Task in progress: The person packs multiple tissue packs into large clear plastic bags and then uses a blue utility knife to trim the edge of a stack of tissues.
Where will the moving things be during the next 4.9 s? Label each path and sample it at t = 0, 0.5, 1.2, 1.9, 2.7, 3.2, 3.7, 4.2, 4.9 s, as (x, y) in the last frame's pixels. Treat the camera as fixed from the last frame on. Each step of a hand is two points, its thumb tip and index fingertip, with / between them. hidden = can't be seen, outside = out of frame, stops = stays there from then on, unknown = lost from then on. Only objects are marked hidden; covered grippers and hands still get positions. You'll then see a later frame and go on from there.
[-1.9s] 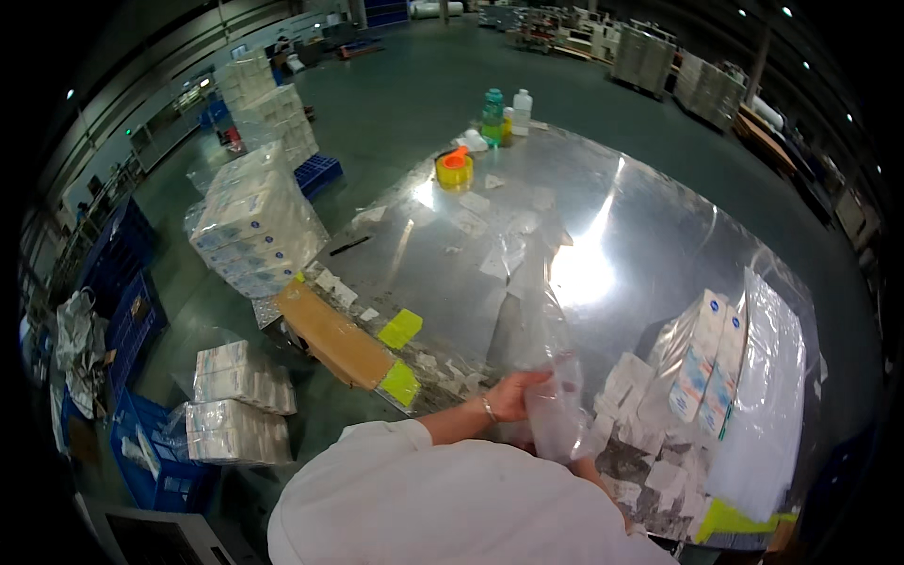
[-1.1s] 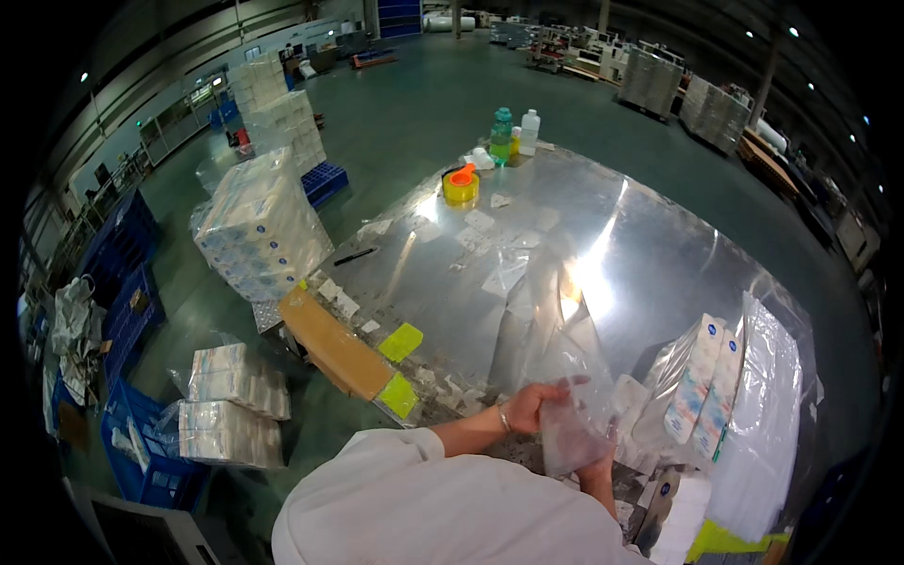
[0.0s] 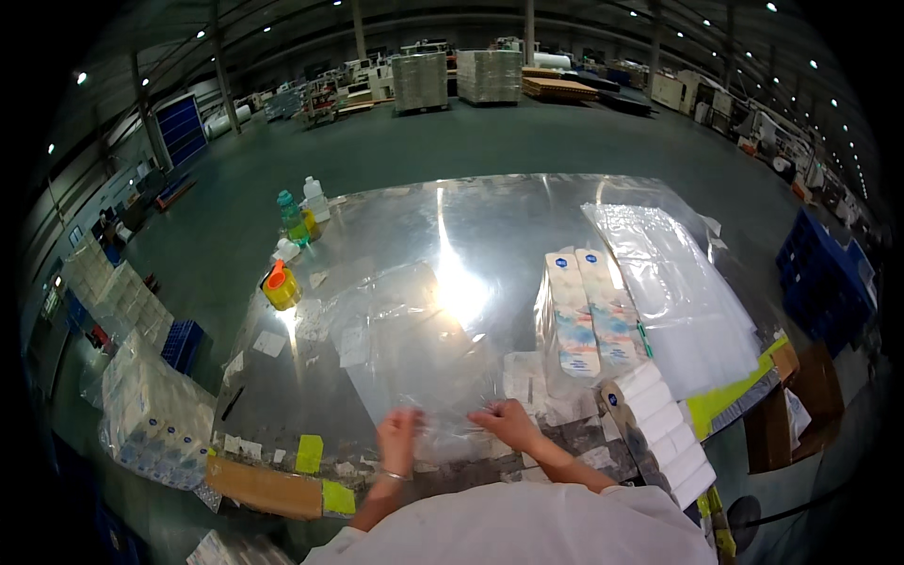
large clear plastic bag: (421, 360) (428, 391) (433, 382) (405, 351) (420, 380) stops
wrapped tissue roll pack: (658, 432) (658, 432) (658, 432) (658, 432) (632, 433) (602, 445) (591, 446) (497, 430) (569, 433)
left hand: (409, 411)/(416, 416) (390, 383)/(391, 395) (364, 393)/(369, 378) (263, 391)/(258, 392) (496, 447)/(503, 426) (568, 446)/(571, 458) (564, 422)/(575, 416) (488, 396)/(505, 371) (376, 448)/(384, 405)
right hand: (479, 416)/(497, 423) (461, 426)/(468, 375) (504, 374)/(510, 361) (564, 361)/(562, 359) (668, 431)/(671, 445) (617, 459)/(612, 461) (633, 449)/(618, 438) (561, 467)/(549, 449) (604, 443)/(572, 424)

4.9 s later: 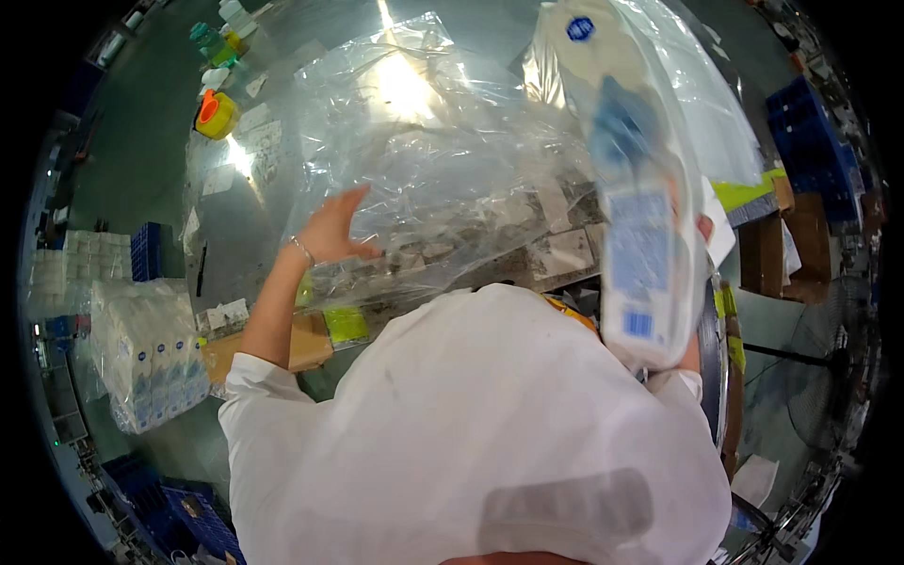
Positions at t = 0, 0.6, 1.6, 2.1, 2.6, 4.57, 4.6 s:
large clear plastic bag: (417, 162) (378, 141) (390, 114) (392, 114) (396, 121) (366, 123) (363, 119)
wrapped tissue roll pack: (633, 184) (529, 242) (334, 50) (327, 41) (318, 38) stops
wrapped tissue roll pack: (548, 64) (548, 64) (548, 64) (548, 64) (573, 60) (376, 66) (372, 60)
left hand: (371, 247)/(367, 189) (371, 102)/(384, 112) (393, 186)/(414, 171) (373, 204)/(386, 199) (311, 195)/(317, 199) (379, 226)/(393, 194) (379, 228)/(394, 196)
right hand: (666, 202)/(622, 177) (622, 217)/(572, 210) (328, 88)/(306, 61) (322, 71)/(310, 59) (605, 93)/(612, 94) (377, 72)/(399, 59) (370, 75)/(392, 58)

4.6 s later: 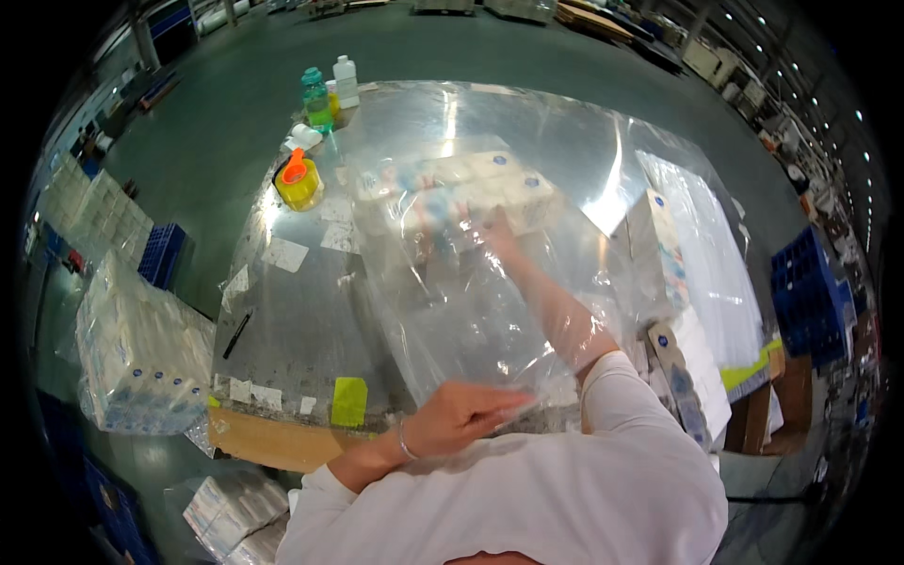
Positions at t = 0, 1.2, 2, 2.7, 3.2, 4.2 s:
large clear plastic bag: (473, 282) (447, 269) (442, 277) (455, 265) (479, 244) (478, 257)
wrapped tissue roll pack: (473, 206) (439, 202) stops
wrapped tissue roll pack: (655, 257) (653, 250) (646, 328) (537, 347) (421, 170) (444, 186)
left hand: (502, 416)/(527, 396) (414, 386)/(410, 381) (409, 348)/(411, 348) (503, 362)/(511, 348) (582, 432)/(614, 407) (477, 409)/(494, 395)
right hand: (473, 225)/(491, 212) (659, 254)/(684, 249) (675, 356)/(665, 338) (587, 344)/(557, 333) (396, 167)/(410, 137) (459, 237)/(462, 204)

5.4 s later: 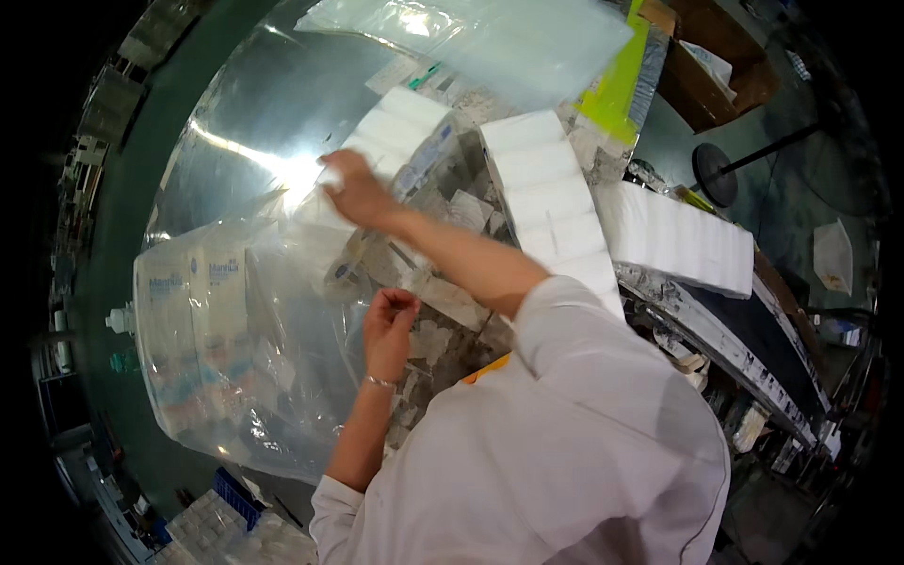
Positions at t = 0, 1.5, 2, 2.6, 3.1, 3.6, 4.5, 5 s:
large clear plastic bag: (247, 339) (247, 339) (247, 339) (260, 349) (247, 392) (228, 458) (242, 369) (265, 354)
wrapped tissue roll pack: (384, 155) (281, 180) stops
wrapped tissue roll pack: (554, 209) (502, 268) (518, 293) (479, 323) (426, 381) (230, 352) (199, 345) (199, 345)
wrapped tissue roll pack: (678, 237) (678, 237) (678, 237) (678, 237) (678, 237) (678, 237) (678, 237) (528, 181)
left hand: (411, 311)/(408, 294) (461, 289)/(477, 272) (373, 393)/(304, 387) (355, 396)/(344, 398) (293, 430)/(293, 429) (292, 517)/(280, 518) (338, 450)/(326, 439) (442, 312)/(426, 287)
right hand: (326, 187)/(322, 158) (534, 229)/(507, 237) (621, 287)/(559, 274) (544, 287)/(538, 294) (448, 350)/(450, 358) (229, 358)/(216, 297) (345, 263)/(340, 250) (544, 185)/(562, 168)

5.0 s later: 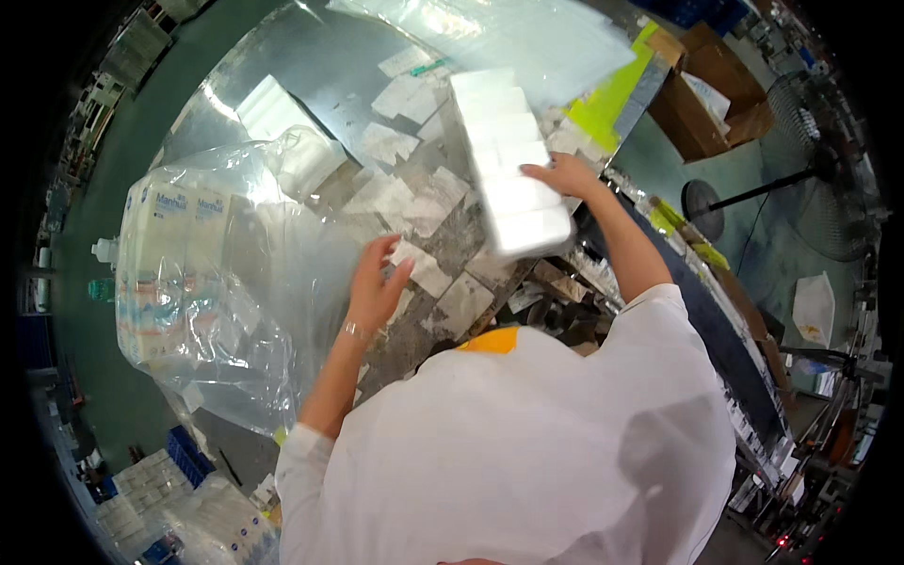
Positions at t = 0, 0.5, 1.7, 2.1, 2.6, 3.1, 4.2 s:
large clear plastic bag: (233, 282) (233, 282) (217, 307) (216, 301) (215, 296) (197, 364) (186, 302)
wrapped tissue roll pack: (508, 162) (469, 186) (382, 287) (375, 291) (393, 271) (331, 257) (223, 259)
left hand: (409, 264)/(399, 240) (427, 227)/(430, 225) (323, 360)/(316, 349) (346, 365)/(340, 359) (295, 366)/(283, 359) (273, 414)/(274, 414) (276, 407)/(280, 408)
right hand: (524, 172)/(546, 164) (501, 189)/(481, 193) (423, 271)/(404, 277) (406, 273)/(399, 284) (439, 251)/(426, 267) (343, 251)/(330, 270) (310, 139)/(328, 96)

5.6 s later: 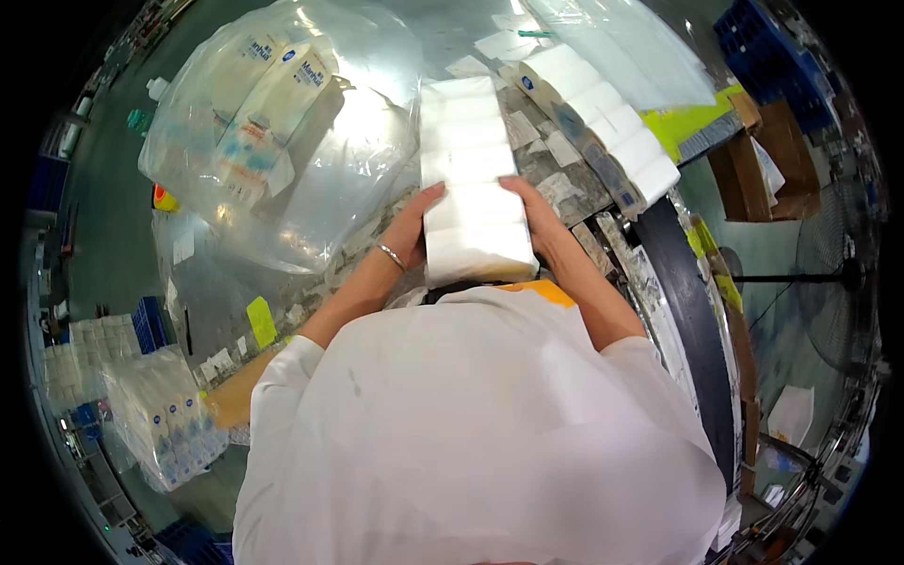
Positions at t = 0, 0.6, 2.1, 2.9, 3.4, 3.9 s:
large clear plastic bag: (282, 141) (282, 141) (181, 155) (192, 132) (266, 134) (248, 134)
wrapped tissue roll pack: (198, 92) (198, 92) (198, 92) (198, 92) (198, 92) (183, 104)
wrapped tissue roll pack: (473, 184) (500, 143) (227, 110) (201, 113) (202, 121) (223, 105)
wrapped tissue roll pack: (226, 102) (226, 102) (226, 102) (226, 102) (226, 102) (205, 106)
left hand: (442, 184)/(462, 192) (485, 193)/(445, 140) (224, 173)/(217, 167) (250, 215)/(239, 200) (272, 230)/(263, 221) (216, 174)/(182, 200)
right hand: (503, 179)/(480, 186) (563, 145)/(520, 142) (230, 112)/(248, 73) (231, 123)/(230, 127) (462, 40)/(470, 39) (312, 29)/outside

